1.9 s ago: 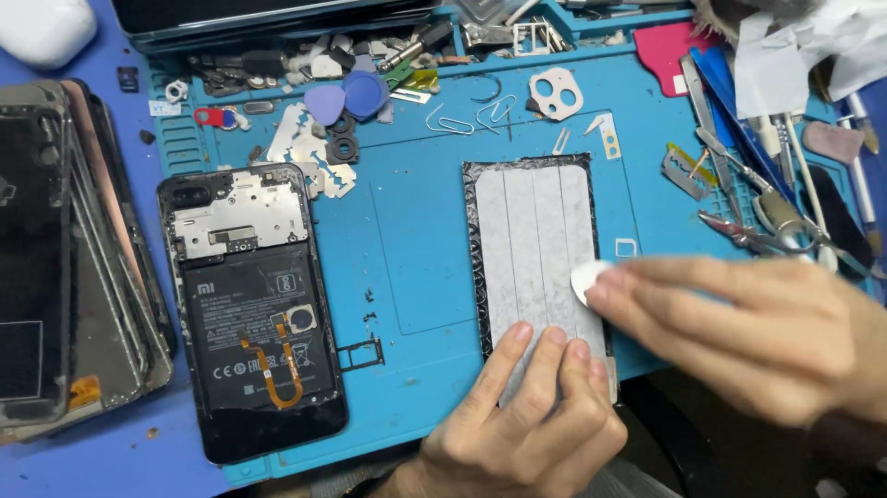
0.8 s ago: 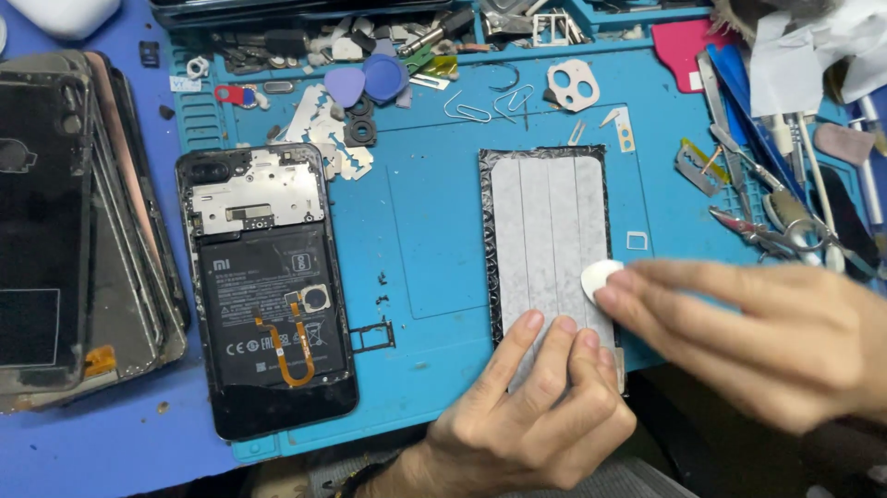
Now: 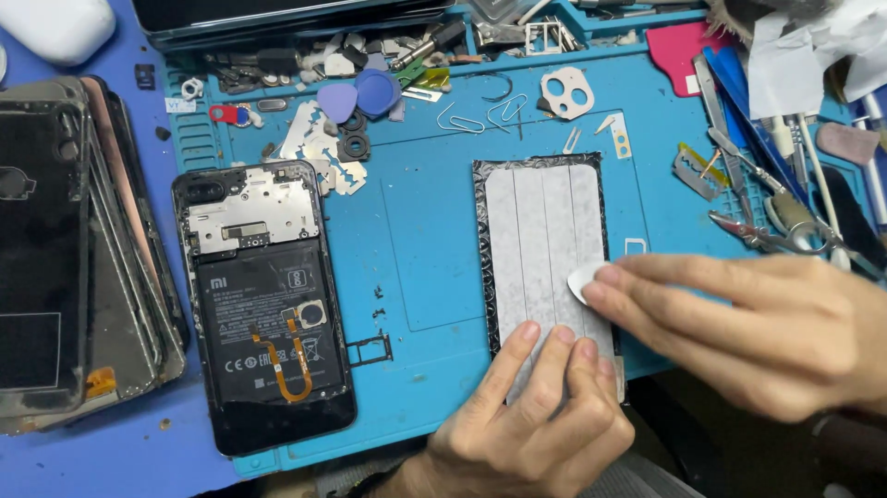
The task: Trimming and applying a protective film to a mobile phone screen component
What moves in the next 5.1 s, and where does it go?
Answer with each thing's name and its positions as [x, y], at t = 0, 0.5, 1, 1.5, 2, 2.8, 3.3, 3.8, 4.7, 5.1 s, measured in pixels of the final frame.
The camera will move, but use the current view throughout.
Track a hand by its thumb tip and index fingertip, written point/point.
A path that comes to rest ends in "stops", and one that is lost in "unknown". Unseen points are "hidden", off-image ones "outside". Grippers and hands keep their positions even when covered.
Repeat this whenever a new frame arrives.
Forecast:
white plastic pick: [586, 281] [577, 216] [577, 205] [592, 245] [605, 293] [573, 197] [565, 180] [561, 178] [561, 202] [557, 279]
right hand: [659, 319]/[595, 271] [636, 255]/[592, 227] [628, 238]/[588, 212] [638, 288]/[603, 256] [672, 342]/[614, 299] [622, 228]/[584, 206] [611, 216]/[575, 194] [609, 202]/[572, 186] [615, 235]/[574, 209] [622, 322]/[572, 278]

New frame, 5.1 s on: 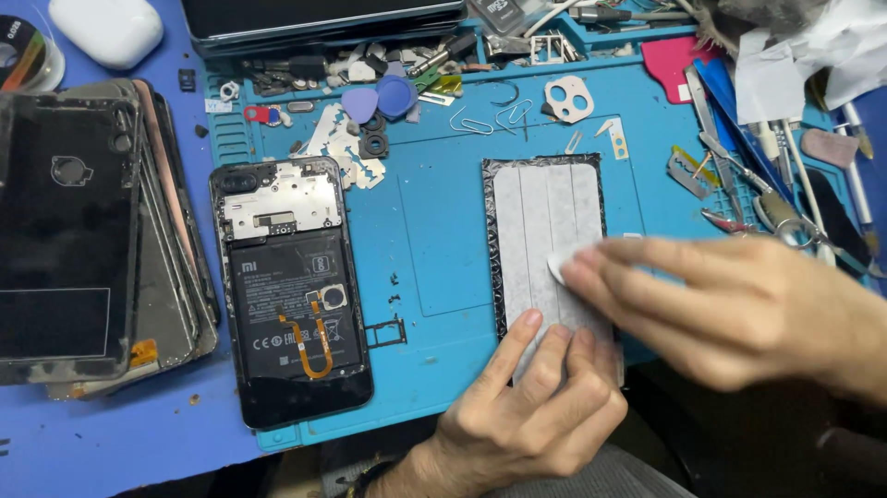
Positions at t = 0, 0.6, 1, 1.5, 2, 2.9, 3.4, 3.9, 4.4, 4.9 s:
white plastic pick: [563, 266] [559, 185] [562, 232] [557, 217] [560, 209] [575, 296] [562, 292] [564, 299] [558, 274] [551, 219]
right hand: [622, 303]/[577, 264] [613, 211]/[573, 194] [621, 272]/[576, 242] [618, 251]/[573, 228] [619, 238]/[572, 217] [642, 353]/[589, 305] [626, 330]/[571, 288] [632, 347]/[577, 299] [620, 314]/[575, 277] [608, 246]/[560, 226]

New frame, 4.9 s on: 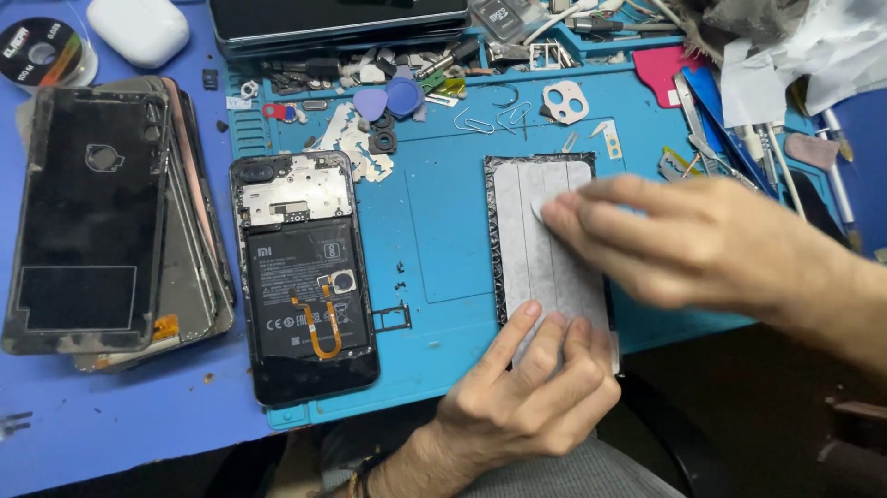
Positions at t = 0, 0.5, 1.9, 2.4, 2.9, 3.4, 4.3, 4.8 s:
white plastic pick: [545, 209] [531, 188] [533, 176] [535, 164] [527, 184] [524, 193] [540, 191] [552, 249]
right hand: [599, 234]/[553, 215] [583, 217]/[544, 200] [583, 195]/[544, 178] [591, 188]/[549, 174] [581, 210]/[535, 189] [581, 211]/[535, 192] [596, 220]/[554, 199] [615, 279]/[564, 245]

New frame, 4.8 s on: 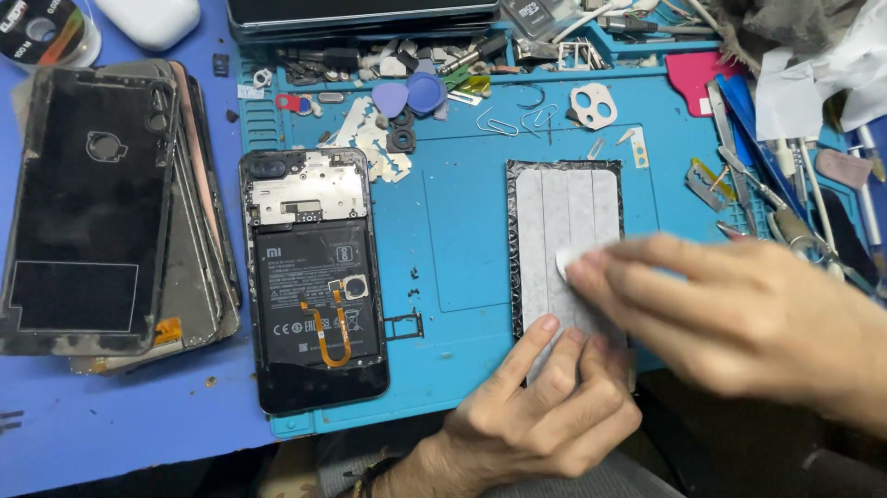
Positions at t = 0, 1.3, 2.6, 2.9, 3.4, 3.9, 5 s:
white plastic pick: [570, 263] [541, 234] [530, 282] [530, 301] [534, 184] [534, 260] [534, 199]
left hand: [620, 364]/[613, 366] [617, 390]/[618, 371] [621, 389]/[619, 374] [622, 388]/[623, 370] [621, 369]/[614, 368] [622, 383]/[618, 371] [627, 362]/[616, 364]
right hand: [635, 298]/[582, 260] [603, 290]/[549, 257] [595, 324]/[542, 283] [600, 344]/[544, 299] [589, 219]/[545, 201] [597, 279]/[546, 246] [578, 216]/[537, 196]

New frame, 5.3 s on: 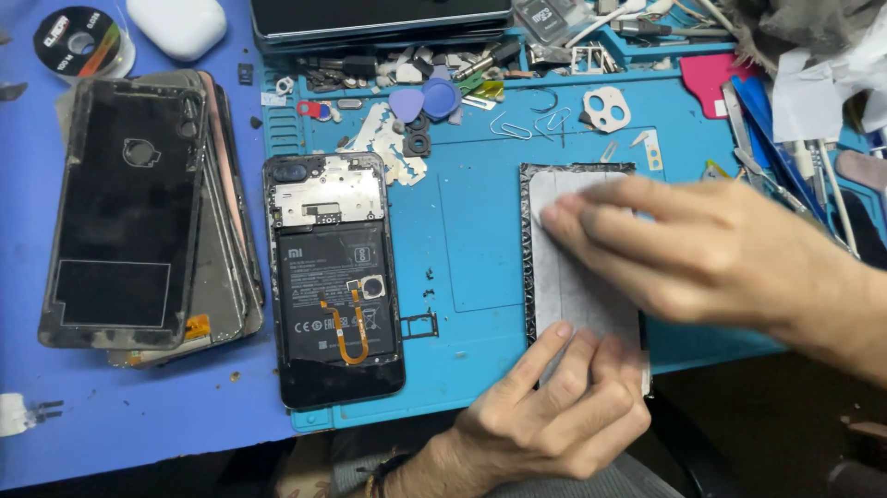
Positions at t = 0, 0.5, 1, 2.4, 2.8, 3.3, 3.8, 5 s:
white plastic pick: [546, 216] [555, 179] [556, 273] [550, 244] [559, 234] [539, 342] [571, 266] hidden
left hand: [637, 369]/[627, 370] [638, 360]/[625, 362] [638, 373]/[631, 368] [636, 392]/[634, 376] [629, 419]/[640, 377] [618, 457]/[638, 421] [619, 447]/[639, 411] [618, 414]/[635, 387]
right hand: [597, 235]/[553, 210] [608, 213]/[564, 193] [611, 299]/[566, 260] [605, 293]/[560, 269] [616, 252]/[571, 237] [595, 373]/[544, 331] [616, 299]/[576, 275] [625, 448]/[590, 397]

